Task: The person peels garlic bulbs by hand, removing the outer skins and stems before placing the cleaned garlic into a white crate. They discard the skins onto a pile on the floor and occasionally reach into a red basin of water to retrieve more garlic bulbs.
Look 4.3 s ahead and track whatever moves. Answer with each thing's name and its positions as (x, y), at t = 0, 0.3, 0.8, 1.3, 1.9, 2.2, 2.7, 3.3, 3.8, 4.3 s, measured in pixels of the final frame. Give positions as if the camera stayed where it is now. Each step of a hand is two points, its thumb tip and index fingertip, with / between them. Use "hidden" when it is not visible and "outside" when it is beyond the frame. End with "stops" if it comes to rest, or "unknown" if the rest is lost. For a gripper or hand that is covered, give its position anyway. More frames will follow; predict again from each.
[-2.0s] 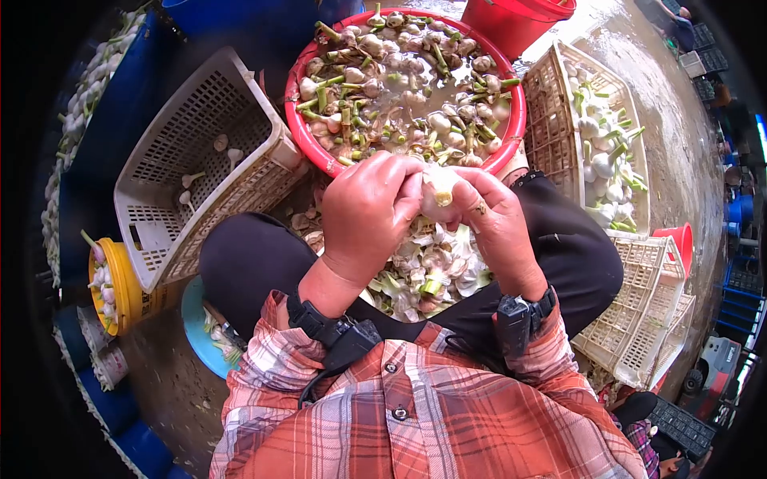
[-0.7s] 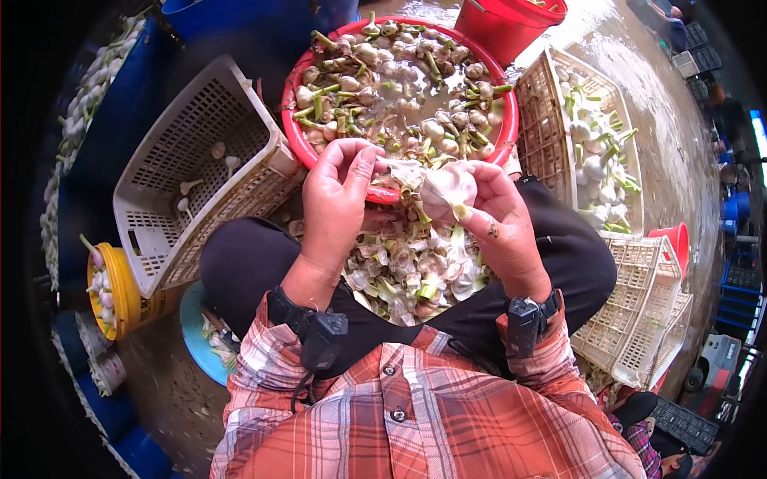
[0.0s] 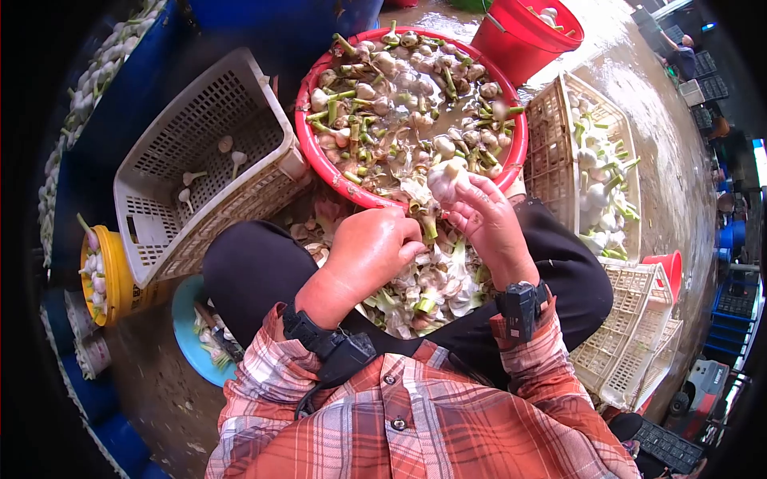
pinkish garlic bulb with short stem: (447, 181) (424, 155) (177, 209) stops
white garlic bulb with green stem: hidden hidden hidden (370, 131) (431, 198) (427, 216) (431, 210) (446, 214) (444, 207) (435, 193)
left hand: (405, 253)/(412, 238) (400, 244)/(393, 240) (393, 234)/(388, 212) (370, 182)/(363, 159) (415, 194)/(408, 188) (427, 196)/(430, 191) (411, 199)/(433, 185) (424, 192)/(428, 185) (431, 191)/(437, 186) (414, 184)/(417, 178)
right hand: (465, 185)/(462, 174) (409, 155)/(418, 135) (360, 138)/(369, 126) (379, 127)/(383, 133) (437, 211)/(440, 187) (445, 241)/(439, 211) (425, 226)/(437, 202) (434, 230)/(450, 195) (481, 193)/(429, 194) (452, 191)/(452, 179)

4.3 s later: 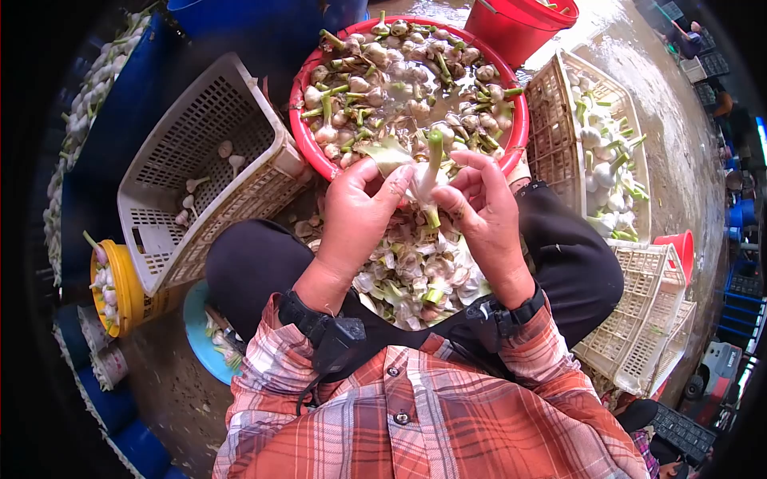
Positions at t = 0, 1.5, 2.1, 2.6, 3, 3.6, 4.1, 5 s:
white garlic bulb with green stem: (428, 182) (448, 186) (446, 187) (220, 134) hidden hidden hidden hidden
pinkish garlic bulb with thin green stem: hidden hidden hidden (461, 168) (461, 168) (467, 171) (425, 186) (469, 199)
left hand: (405, 173)/(409, 167) (396, 197)/(402, 178) (383, 184)/(383, 171) (407, 236)/(398, 233) (383, 218)/(375, 202) (395, 218)/(388, 205) (402, 179)/(399, 158) (409, 195)/(427, 156)
right hand: (444, 179)/(446, 166) (462, 214)/(465, 201) (466, 215)/(462, 206) (356, 93)/(360, 53) (419, 200)/(411, 187) (468, 179)/(467, 164) (439, 185)/(426, 176) (496, 197)/(469, 169)

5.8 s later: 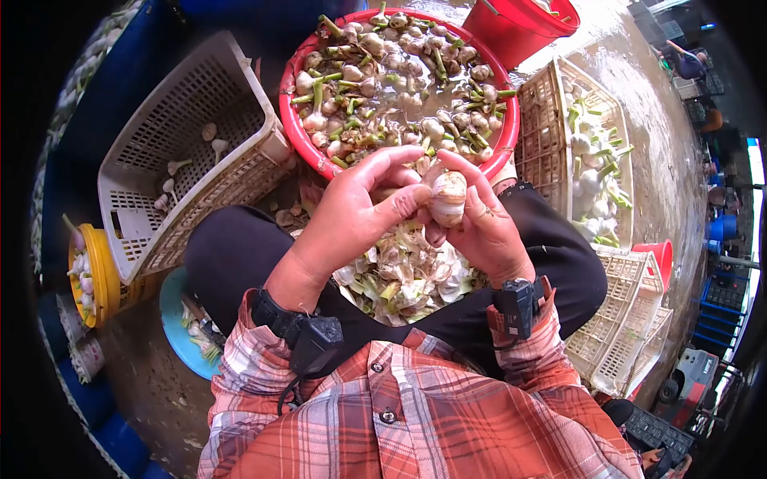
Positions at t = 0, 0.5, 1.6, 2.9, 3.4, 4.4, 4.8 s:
pinkish garlic bulb with thin green stem: (447, 198) (430, 202) (432, 178) (450, 167) (428, 180) (330, 106) (245, 118)
left hand: (419, 191)/(421, 175) (407, 181)/(408, 193) (407, 181)/(409, 169) (374, 164)/(368, 167) (400, 178)/(399, 175) (400, 252)/(392, 249) (380, 234)/(366, 224)
right hand: (478, 188)/(437, 158) (421, 227)/(430, 167) (432, 202)/(454, 194) (474, 179)/(485, 182) (429, 199)/(447, 202) (380, 119)/(368, 89) (359, 148)/(362, 141)

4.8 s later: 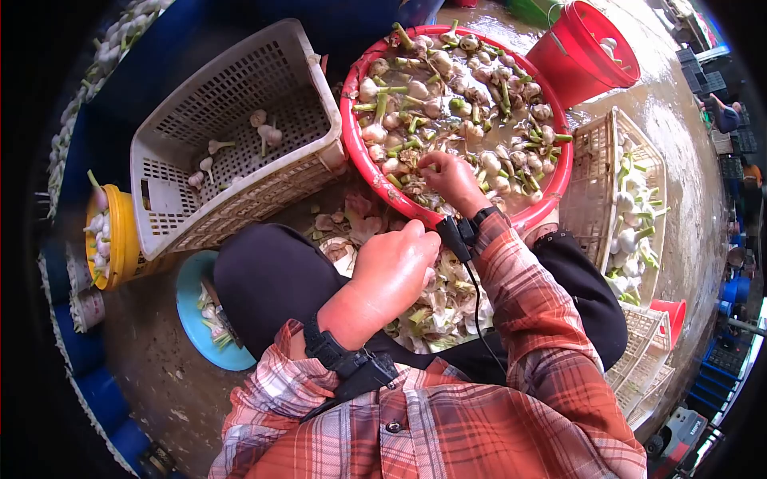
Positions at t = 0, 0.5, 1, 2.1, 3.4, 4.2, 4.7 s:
white garlic bulb with thick green stem: (429, 171) (456, 196) (486, 226) (489, 225) (463, 219) (507, 234) (501, 231)
left hand: (436, 271)/(424, 259) (470, 213)/(464, 198) (470, 219)/(483, 205) (478, 215)/(489, 205) (450, 200)/(450, 188) (490, 246)/(478, 231) (476, 237)/(471, 232)
right hand: (420, 172)/(423, 166) (487, 235)/(519, 184) (479, 265)/(526, 221) (489, 259)/(515, 218) (505, 243)/(505, 234) (519, 272)/(532, 260) (515, 268)/(526, 256)

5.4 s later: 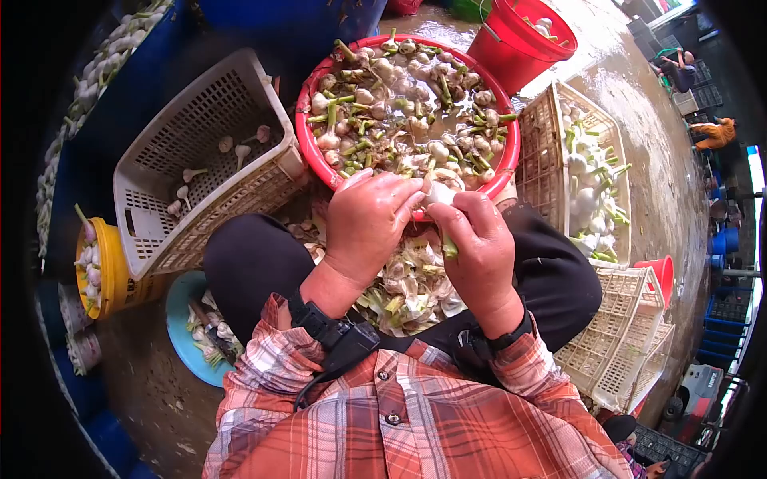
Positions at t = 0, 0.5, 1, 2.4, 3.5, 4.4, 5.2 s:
white garlic bulb with thick green stem: (439, 198) (447, 204) (446, 209) (206, 171) stops
left hand: (419, 197)/(420, 184) (422, 203)/(414, 193) (405, 246)/(407, 232) (419, 206)/(414, 186) (393, 185)/(411, 169) (405, 172)/(414, 170) (424, 199)/(423, 170)
right hand: (450, 230)/(439, 207) (463, 234)/(451, 212) (469, 246)/(465, 235) (436, 177)/(441, 164) (408, 210)/(432, 167) (463, 162)/(418, 173) (454, 204)/(467, 196)

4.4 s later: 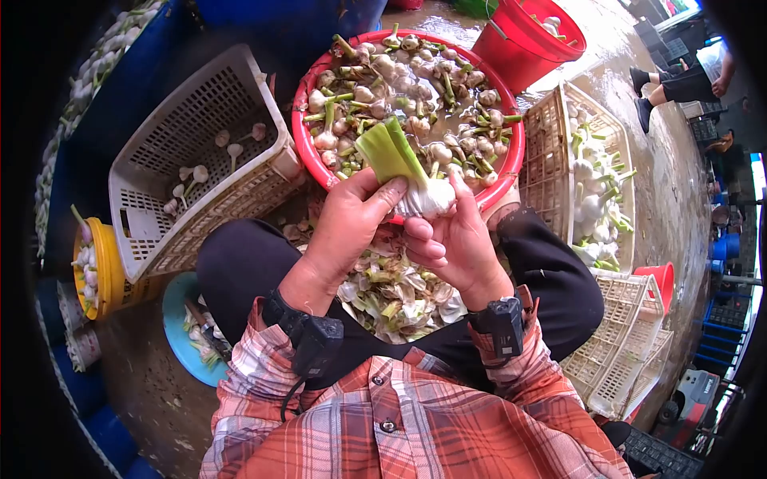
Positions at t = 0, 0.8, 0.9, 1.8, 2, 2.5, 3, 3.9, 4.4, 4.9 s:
garlic bulb with long green stem: (431, 198) (445, 198) (438, 200) (444, 222) (437, 229) (435, 217) (412, 127) hidden hidden hidden
left hand: (402, 182)/(412, 179) (421, 213)/(422, 181) (417, 204)/(421, 179) (428, 239)/(429, 198) (418, 224)/(416, 209) (415, 219)/(401, 222) (291, 163)/(274, 172) (389, 230)/(405, 227) (401, 196)/(412, 185) (391, 202)/(417, 179)
right hand: (465, 173)/(416, 184) (454, 220)/(469, 211) (438, 218)/(454, 210) (477, 223)/(475, 214) (468, 220)/(466, 215) (472, 204)/(469, 199) (447, 124)/(441, 123) (440, 181)/(437, 172) (410, 224)/(423, 180) (431, 222)/(426, 190)

